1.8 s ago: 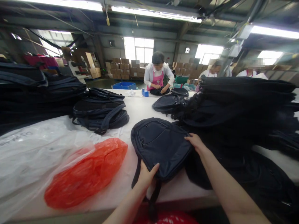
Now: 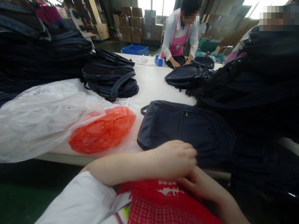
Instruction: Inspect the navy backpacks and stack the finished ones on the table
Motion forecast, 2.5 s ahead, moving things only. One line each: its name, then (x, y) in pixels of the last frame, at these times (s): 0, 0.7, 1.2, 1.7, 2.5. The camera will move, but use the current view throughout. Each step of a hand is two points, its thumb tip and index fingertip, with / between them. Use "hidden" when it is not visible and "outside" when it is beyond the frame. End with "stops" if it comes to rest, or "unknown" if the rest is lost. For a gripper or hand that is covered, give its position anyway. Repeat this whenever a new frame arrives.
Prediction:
navy backpack with front zip pocket: (185, 132) (181, 123) (183, 124) (183, 124) (171, 125)
left hand: (191, 173)/(191, 166) (174, 141)/(172, 138) (181, 139)/(175, 142) (184, 142)/(177, 145) (183, 153)/(180, 141)

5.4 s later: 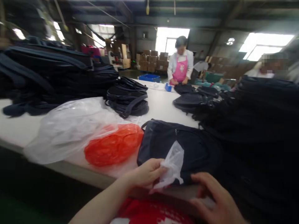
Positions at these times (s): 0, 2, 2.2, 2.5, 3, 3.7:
navy backpack with front zip pocket: (180, 149) (180, 153) (178, 153) (180, 154) (182, 156) (183, 160)
left hand: (168, 169)/(169, 174) (195, 166)/(196, 166) (195, 165)/(195, 165) (196, 169)/(197, 169) (213, 194)/(212, 177) (231, 182)/(237, 179)

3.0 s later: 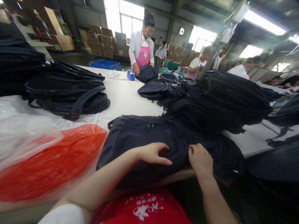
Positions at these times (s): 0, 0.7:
left hand: (171, 165)/(171, 151) (185, 149)/(188, 145)
right hand: (191, 148)/(190, 147) (170, 184)/(166, 188)

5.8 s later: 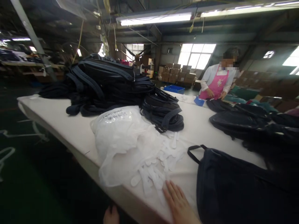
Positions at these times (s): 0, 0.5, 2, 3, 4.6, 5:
navy backpack with front zip pocket: (245, 190) (245, 190) (264, 192) (251, 182) (247, 190) (241, 188)
right hand: (171, 212)/(162, 189) outside outside outside outside outside

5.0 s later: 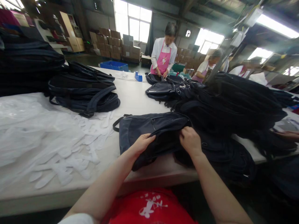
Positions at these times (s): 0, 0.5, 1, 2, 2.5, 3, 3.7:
navy backpack with front zip pocket: (154, 134) (151, 136) (152, 135) (156, 134) (167, 142) (163, 140) (165, 141)
left hand: (158, 137)/(159, 139) (157, 151)/(158, 154) (155, 147)/(156, 150) (170, 155)/(169, 155) (173, 166)/(174, 157) (204, 160)/(190, 154) (205, 151)/(192, 147)

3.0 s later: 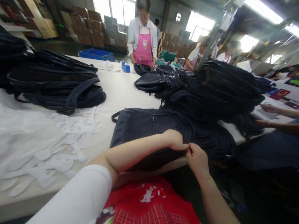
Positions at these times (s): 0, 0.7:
left hand: (190, 146)/(178, 142) (191, 138)/(181, 136)

